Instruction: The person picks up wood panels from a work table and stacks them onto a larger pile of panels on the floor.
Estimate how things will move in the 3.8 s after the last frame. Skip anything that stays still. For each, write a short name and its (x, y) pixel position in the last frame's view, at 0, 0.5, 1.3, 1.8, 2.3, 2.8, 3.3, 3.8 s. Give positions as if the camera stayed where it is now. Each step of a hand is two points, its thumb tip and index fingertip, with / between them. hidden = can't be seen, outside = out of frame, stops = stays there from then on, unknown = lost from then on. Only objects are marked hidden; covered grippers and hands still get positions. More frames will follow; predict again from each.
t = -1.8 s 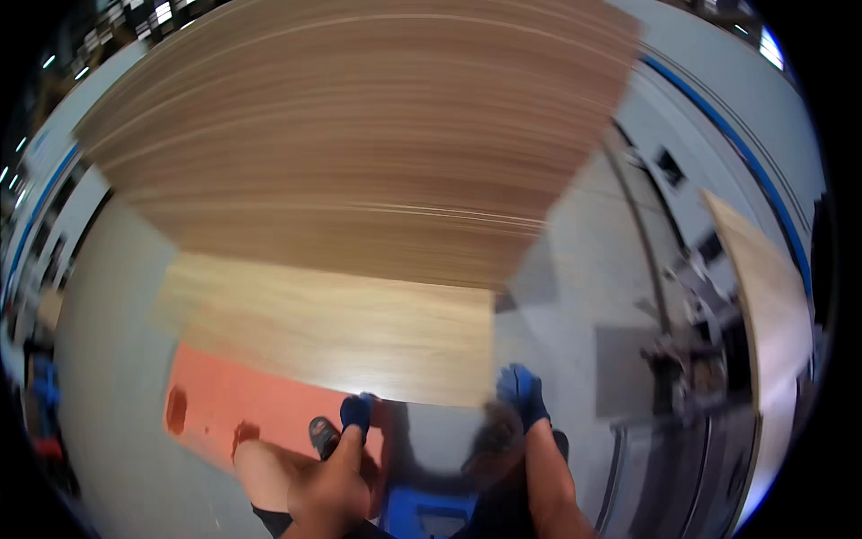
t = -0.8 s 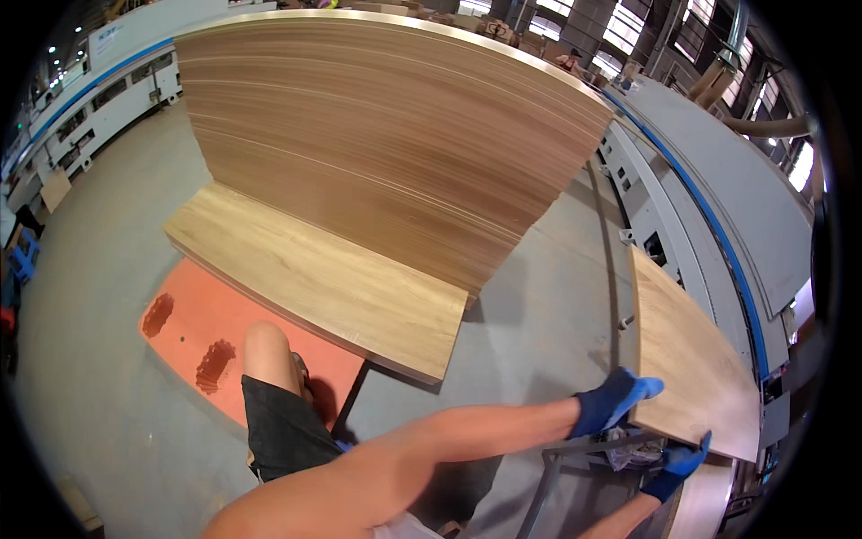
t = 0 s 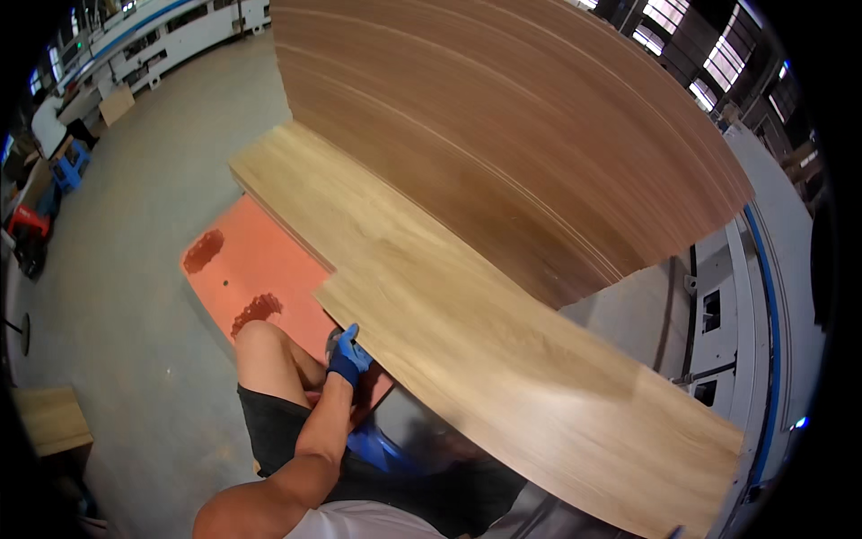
light oak wood panel: (539, 398) (434, 273) (432, 254) (435, 255) (429, 279) stops
left hand: (353, 317)/(367, 313) (370, 273)/(371, 292) (329, 258)/(332, 277) (370, 303)/(371, 321) (424, 411)/(421, 415) (427, 402)/(425, 405) (408, 401)/(406, 406) (407, 403)/(406, 408)
right hand: (672, 524)/(674, 517) (547, 423)/(536, 417) (502, 382)/(498, 387) (487, 390)/(490, 395) (438, 434)/(443, 430) (436, 424)/(430, 423) (424, 410)/(416, 411) (429, 413)/(424, 412)

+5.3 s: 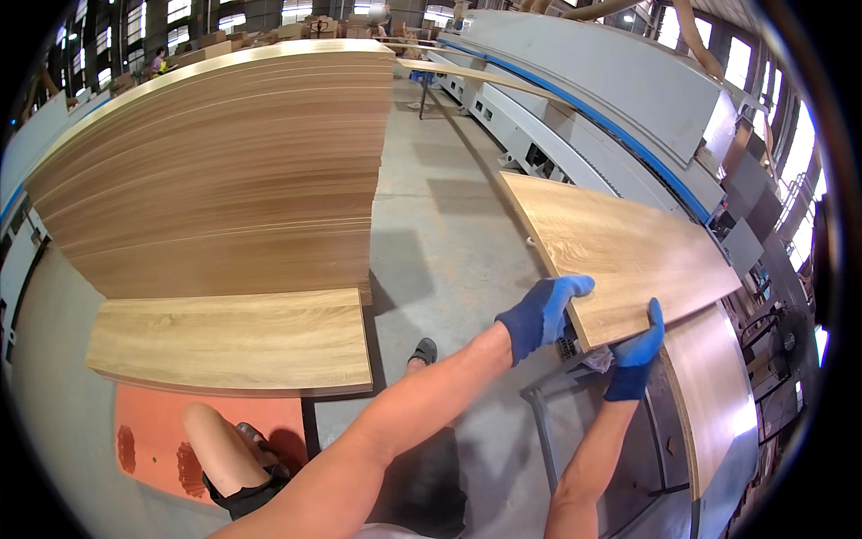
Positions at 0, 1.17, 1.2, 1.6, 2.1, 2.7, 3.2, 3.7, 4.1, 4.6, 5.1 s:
light oak wood panel: (630, 249) (338, 372) (330, 371) (250, 331) (230, 329) (243, 327) (249, 324) (245, 335) stops
light oak wood panel: (485, 77) (485, 77) (485, 77) (485, 77) (485, 77) (485, 77) (485, 77) (485, 77) (628, 261) (518, 279) (411, 359)
left hand: (590, 280)/(596, 279) (242, 435)/(249, 425) (244, 431)/(251, 422) (209, 389)/(218, 387) (223, 389)/(231, 400) (203, 387)/(217, 390) (214, 387)/(230, 396) (380, 387)/(388, 394) (589, 290)/(595, 298) (325, 304)/(349, 300) (227, 416)/(237, 407)
right hand: (654, 301)/(640, 286) (674, 331)/(659, 324) (669, 337)/(655, 329) (475, 377)/(464, 368) (412, 380)/(415, 381) (376, 380)/(386, 385) (371, 383)/(382, 387) (385, 406)/(377, 406) (581, 370)/(559, 349) (705, 328)/(691, 313) (691, 327)/(678, 319)

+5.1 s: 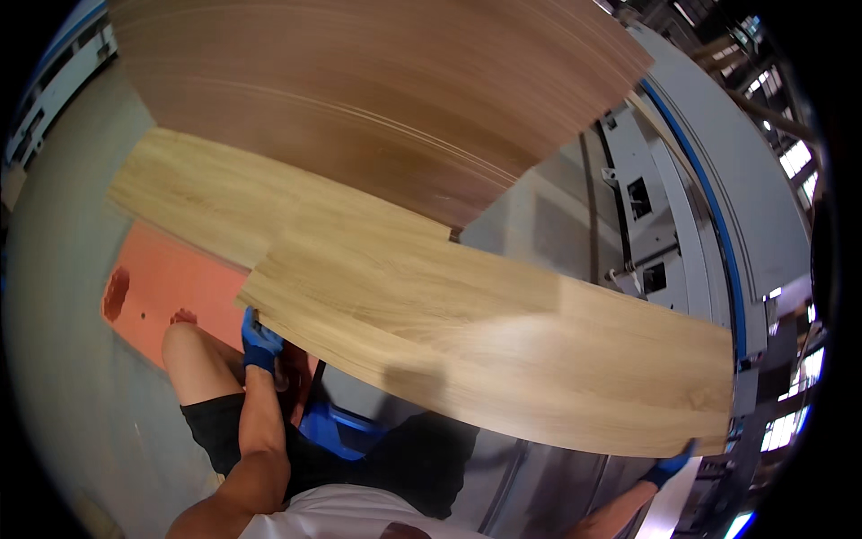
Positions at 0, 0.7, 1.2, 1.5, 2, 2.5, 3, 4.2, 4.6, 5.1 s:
light oak wood panel: (498, 344) (314, 234) (308, 223) (303, 223) (301, 225) (320, 224) (320, 224) (320, 224) hidden hidden
light oak wood panel: (663, 135) (663, 135) (663, 135) (663, 135) (663, 135) (663, 135) (689, 335) (474, 314) (332, 239) (302, 232)
left hand: (254, 302)/(268, 295) (270, 266)/(272, 285) (246, 251)/(249, 269) (235, 246)/(238, 266) (251, 258)/(259, 277) (476, 317)/(475, 328) (682, 365)/(678, 367) (263, 296)/(274, 291) (249, 253)/(257, 263) (238, 253)/(244, 276)
right hand: (689, 441)/(685, 426) (442, 357)/(435, 355) (439, 323)/(441, 325) (423, 318)/(430, 321) (423, 330)/(430, 339) (428, 362)/(417, 354) (663, 419)/(660, 389) (668, 413)/(665, 400) (496, 354)/(484, 346) (460, 323)/(457, 328)

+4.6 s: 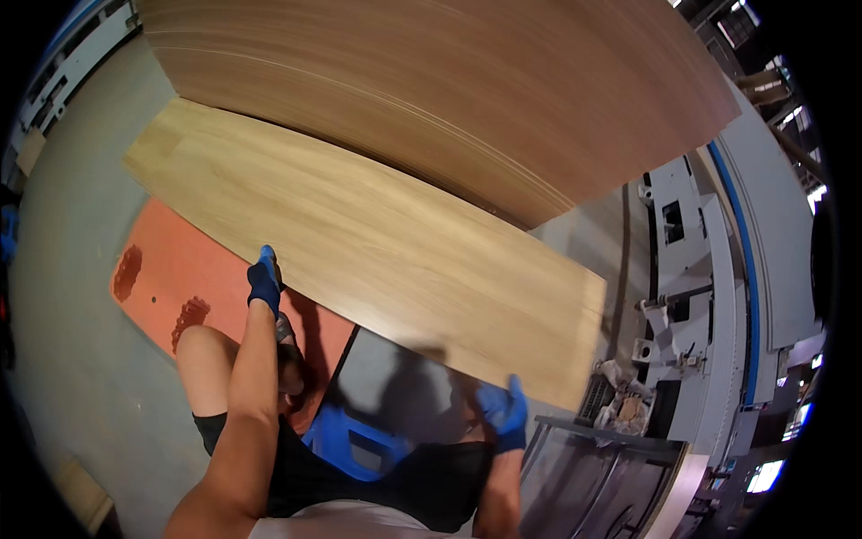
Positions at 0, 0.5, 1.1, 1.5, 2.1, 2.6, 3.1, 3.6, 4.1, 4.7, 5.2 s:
light oak wood panel: (370, 243) (338, 229) (340, 227) (328, 224) (324, 211) (324, 211) (324, 211) (324, 211) (324, 211) hidden hidden
light oak wood panel: (742, 188) (742, 188) (742, 188) (742, 188) (742, 188) (742, 188) (742, 188) (688, 407) (542, 409) (384, 250) (354, 226)
left hand: (280, 248)/(288, 259) (268, 244)/(272, 267) (246, 230)/(254, 243) (254, 248)/(259, 271) (389, 338)/(381, 340) (422, 382)/(419, 385) (645, 443)/(644, 453) (649, 436)/(646, 427) (266, 294)/(288, 287) (287, 252)/(295, 260) (276, 242)/(283, 265)
right hand: (524, 385)/(512, 375) (490, 345)/(485, 349) (465, 335)/(467, 340) (454, 330)/(454, 342) (430, 373)/(424, 376) (430, 410)/(425, 405) (591, 457)/(592, 442) (693, 498)/(693, 476) (683, 508)/(683, 493) (528, 401)/(514, 393) (480, 343)/(477, 342)

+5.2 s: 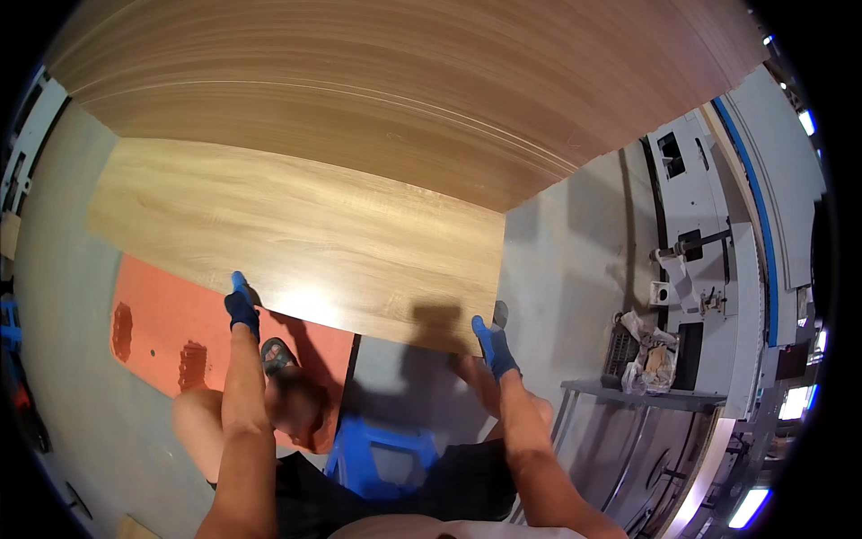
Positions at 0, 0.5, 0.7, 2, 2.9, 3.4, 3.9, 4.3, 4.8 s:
light oak wood panel: (303, 236) (292, 236) (286, 234) (519, 515) (519, 515) hidden hidden hidden hidden
light oak wood panel: (727, 155) (727, 155) (727, 155) (725, 380) (495, 354) (303, 236) (283, 233) (298, 232) (288, 226)
left hand: (235, 270)/(250, 290) (211, 269)/(223, 289) (228, 275)/(242, 292) (716, 412)/(711, 397) (240, 338)/(251, 322) (257, 276)/(259, 296) (201, 262)/(213, 284) (197, 260)/(210, 275) (282, 296)/(293, 307)
right hand: (478, 320)/(475, 317) (452, 313)/(456, 321) (437, 321)/(450, 322) (723, 448)/(727, 414) (697, 413)/(696, 396) (477, 357)/(470, 351) (467, 322)/(464, 325) (459, 322)/(471, 331) (434, 329)/(437, 335)

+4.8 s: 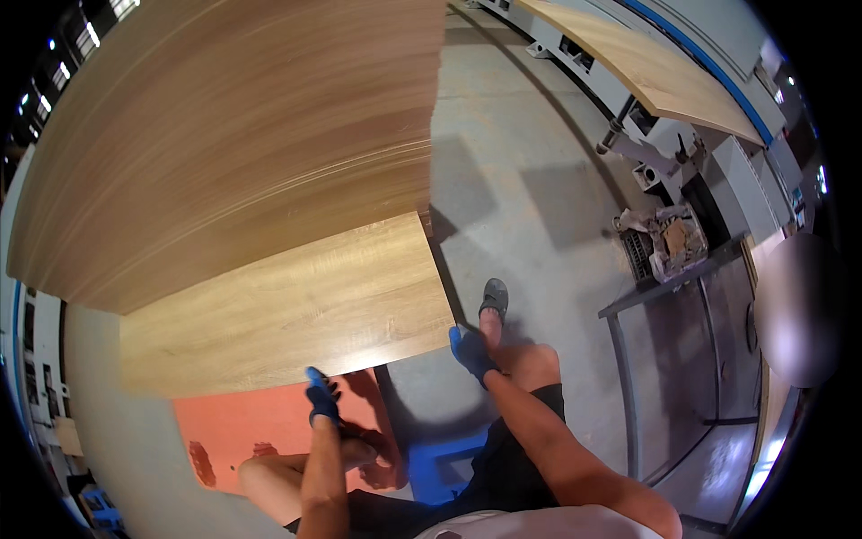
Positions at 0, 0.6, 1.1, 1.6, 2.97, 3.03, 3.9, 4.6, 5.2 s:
light oak wood panel: (653, 74) (653, 74) (739, 204) (546, 259) (287, 313) (288, 311) (278, 308) stops
left hand: (314, 366)/(329, 371) (576, 264)/(588, 272) (752, 282)/(741, 275) (219, 386)/(250, 357) (240, 369)/(257, 376) (240, 367)/(256, 374) (372, 369)/(382, 374) (404, 370)/(415, 369) (487, 293)/(473, 274)
right hand: (454, 333)/(462, 338) (498, 339)/(485, 335) (774, 287)/(762, 260) (785, 284)/(775, 264) (468, 318)/(471, 319) (471, 320)/(475, 316) (470, 323)/(483, 314) (443, 362)/(444, 368) (442, 360)/(439, 364)

